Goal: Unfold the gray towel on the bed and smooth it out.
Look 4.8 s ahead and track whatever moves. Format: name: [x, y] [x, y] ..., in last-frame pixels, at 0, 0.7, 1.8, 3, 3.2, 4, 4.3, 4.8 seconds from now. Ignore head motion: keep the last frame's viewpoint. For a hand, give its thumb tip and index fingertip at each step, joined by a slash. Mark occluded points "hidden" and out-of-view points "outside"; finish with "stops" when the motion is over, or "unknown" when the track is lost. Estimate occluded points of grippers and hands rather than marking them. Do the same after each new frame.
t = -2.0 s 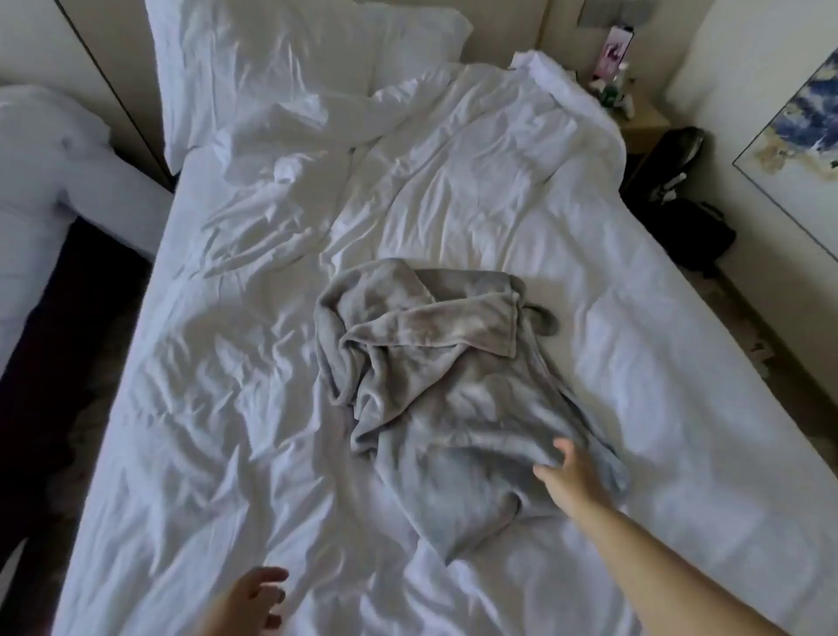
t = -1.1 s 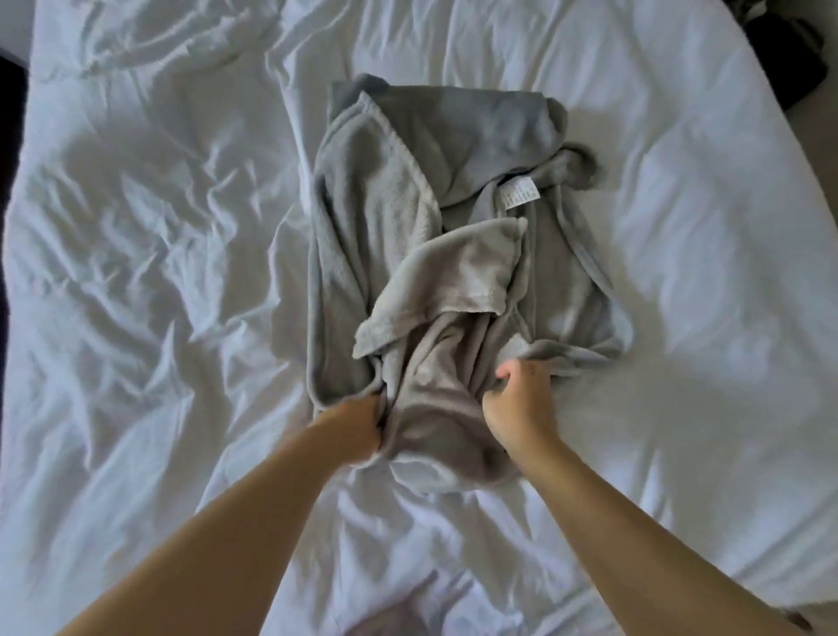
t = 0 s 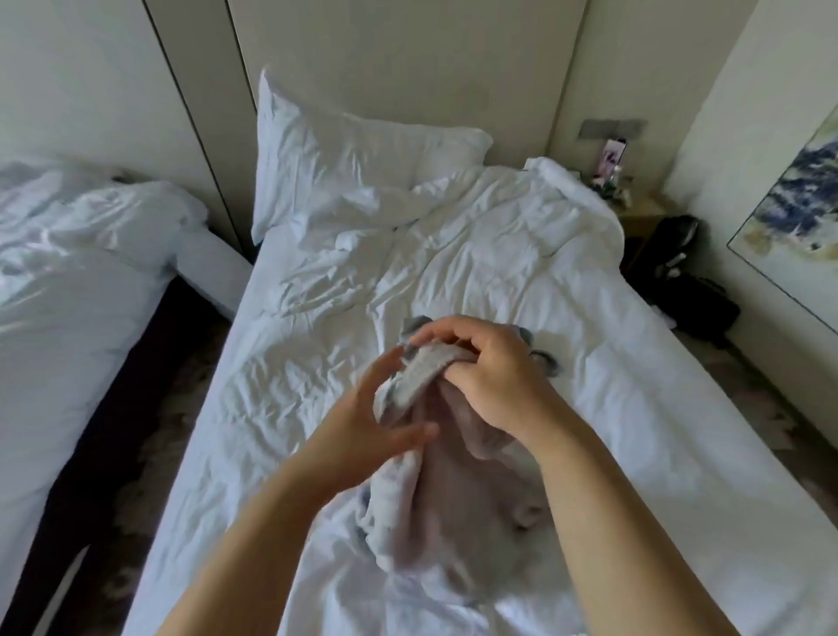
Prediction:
gray fleece towel: [452, 479] [421, 414] [442, 270] [489, 298] [494, 316] [416, 394] [464, 360] [437, 399]
left hand: [437, 422]/[420, 352] [331, 319]/[339, 313] [253, 6]/[289, 52] [455, 390]/[443, 373] [365, 323]/[383, 319] [404, 327]/[384, 324] [397, 345]/[383, 369] [450, 349]/[443, 310]
right hand: [444, 366]/[407, 350] [483, 238]/[474, 245] [620, 199]/[600, 182] [552, 150]/[528, 151] [596, 145]/[575, 154] [457, 267]/[444, 265] [601, 183]/[598, 178] [527, 249]/[495, 240]

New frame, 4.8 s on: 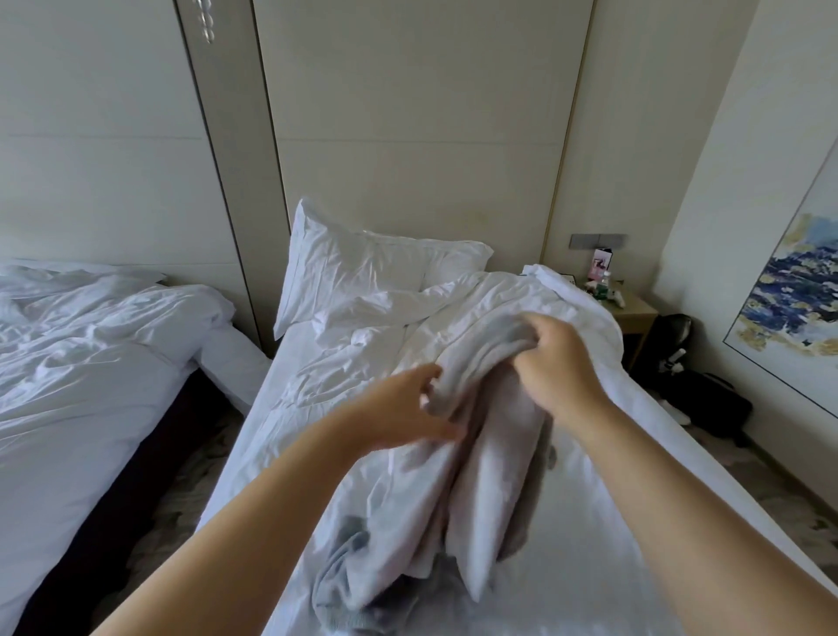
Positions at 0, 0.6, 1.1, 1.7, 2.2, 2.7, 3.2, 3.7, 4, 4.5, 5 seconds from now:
gray fleece towel: [452, 479] [543, 419] [510, 481] [461, 536] [461, 545] outside [485, 257] [496, 241] [478, 381] [438, 510] [436, 525]
left hand: [462, 430]/[455, 396] [506, 528]/[497, 490] [348, 475]/[359, 476] [428, 517]/[411, 467] [419, 567]/[417, 570] outside [407, 205]/[365, 152] [301, 179]/[322, 185] [325, 348]/[339, 353] outside outside
right hand: [522, 345]/[496, 338] [624, 230]/[609, 229] [626, 385]/[625, 370] [481, 506]/[497, 481] [466, 555]/[475, 562] outside [546, 164]/[579, 143] [684, 112]/[657, 124] [597, 348]/[586, 359] outside outside

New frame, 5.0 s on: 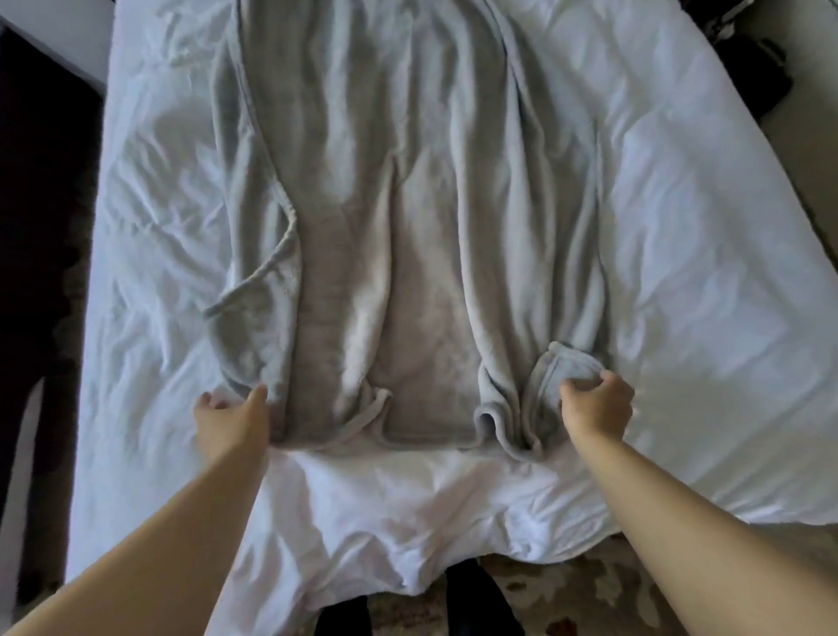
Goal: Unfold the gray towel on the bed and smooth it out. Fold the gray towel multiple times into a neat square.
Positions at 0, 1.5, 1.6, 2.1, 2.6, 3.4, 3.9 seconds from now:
gray fleece towel: [412, 229] hidden hidden hidden hidden [367, 134] [375, 267]

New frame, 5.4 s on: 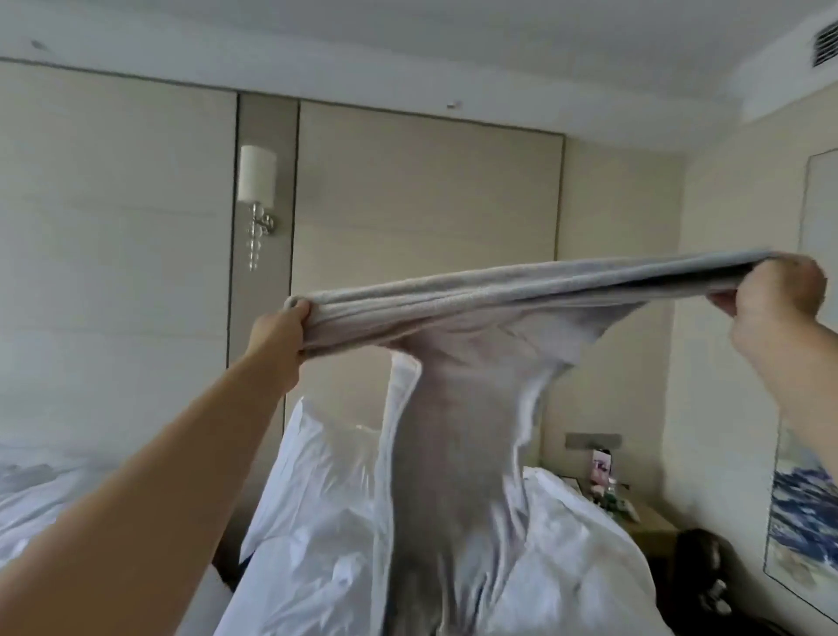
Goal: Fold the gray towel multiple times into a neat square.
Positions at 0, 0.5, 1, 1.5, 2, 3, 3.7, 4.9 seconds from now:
gray fleece towel: [471, 380] [471, 631] outside outside hidden outside outside outside
left hand: [312, 298]/[312, 307] outside outside unknown
right hand: [754, 276]/[748, 250] outside outside unknown

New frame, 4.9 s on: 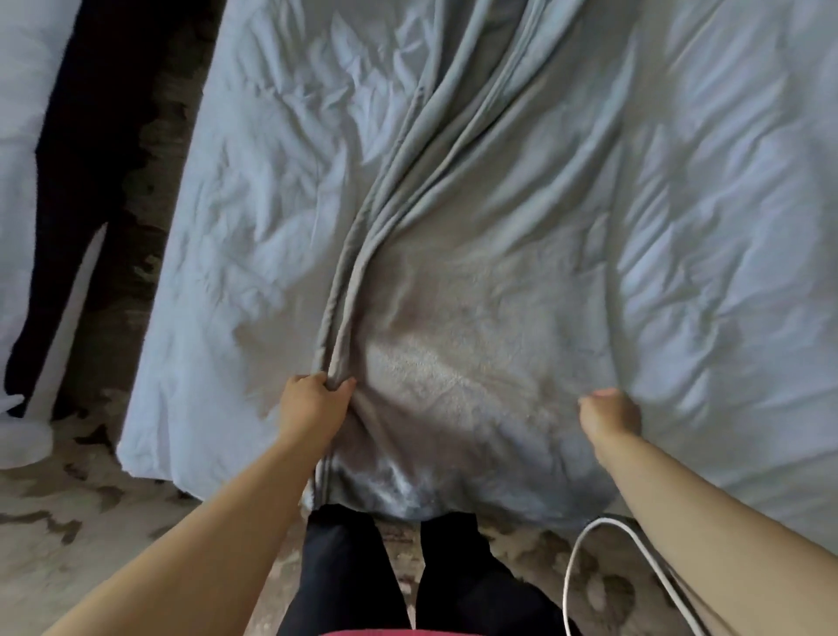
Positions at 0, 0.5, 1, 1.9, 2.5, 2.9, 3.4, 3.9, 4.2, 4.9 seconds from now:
gray fleece towel: [484, 275] [497, 305] [494, 376] [498, 325] [508, 229] [503, 188] [500, 183] [498, 247] [521, 240] [598, 323]
left hand: [350, 375]/[334, 402] [315, 412]/[322, 452] [268, 486]/[275, 504] [321, 474]/[322, 460] [396, 332]/[383, 325] [396, 295]/[393, 308] [360, 272]/[351, 273] [378, 211]/[378, 231] [372, 172]/[377, 179] [293, 69]/[313, 88]
right hand: [586, 406]/[587, 408] [595, 431]/[581, 431] [708, 520]/[691, 505] [627, 466]/[626, 473] [457, 260]/[453, 266] [431, 197]/[434, 195] [452, 211]/[443, 200] [606, 284]/[613, 297] [696, 265]/[712, 261] outside

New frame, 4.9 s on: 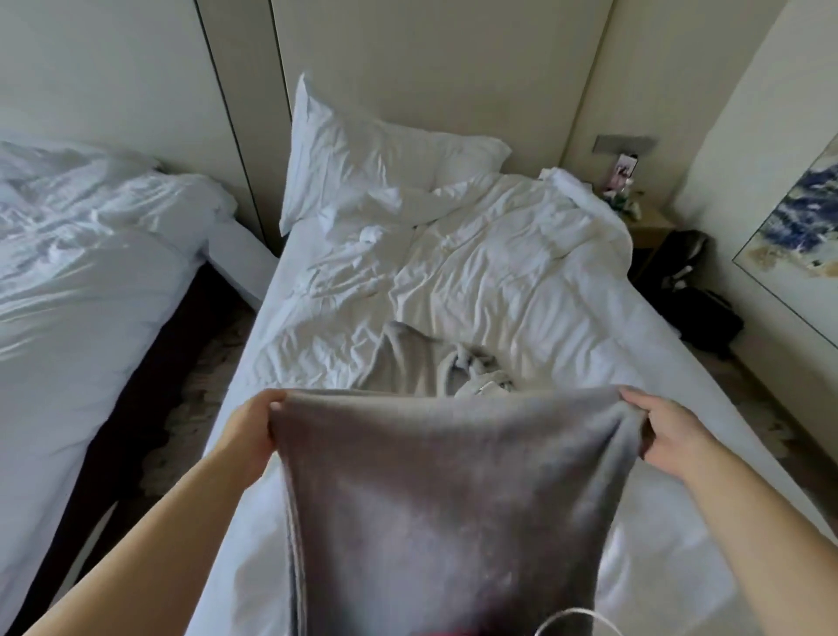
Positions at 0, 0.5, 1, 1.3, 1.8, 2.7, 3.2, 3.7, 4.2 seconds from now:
gray fleece towel: [452, 485] [465, 476] [468, 487] [477, 401] [449, 519] [447, 513] [452, 407] [457, 355] [440, 515]
left hand: [290, 395]/[298, 401] [295, 362]/[303, 373] [310, 367]/[320, 351] [298, 329]/[308, 290] [296, 538]/[287, 546] [347, 478]/[346, 485] [321, 317]/[322, 313] [331, 265]/[323, 256] [311, 542]/[310, 547]
right hand: [614, 394]/[600, 396] [667, 368]/[647, 366] [642, 382]/[633, 389] [665, 314]/[662, 293] [609, 619]/[601, 614] [549, 503]/[540, 516] [564, 317]/[555, 316] [597, 268]/[586, 265] [576, 570]/[566, 580]

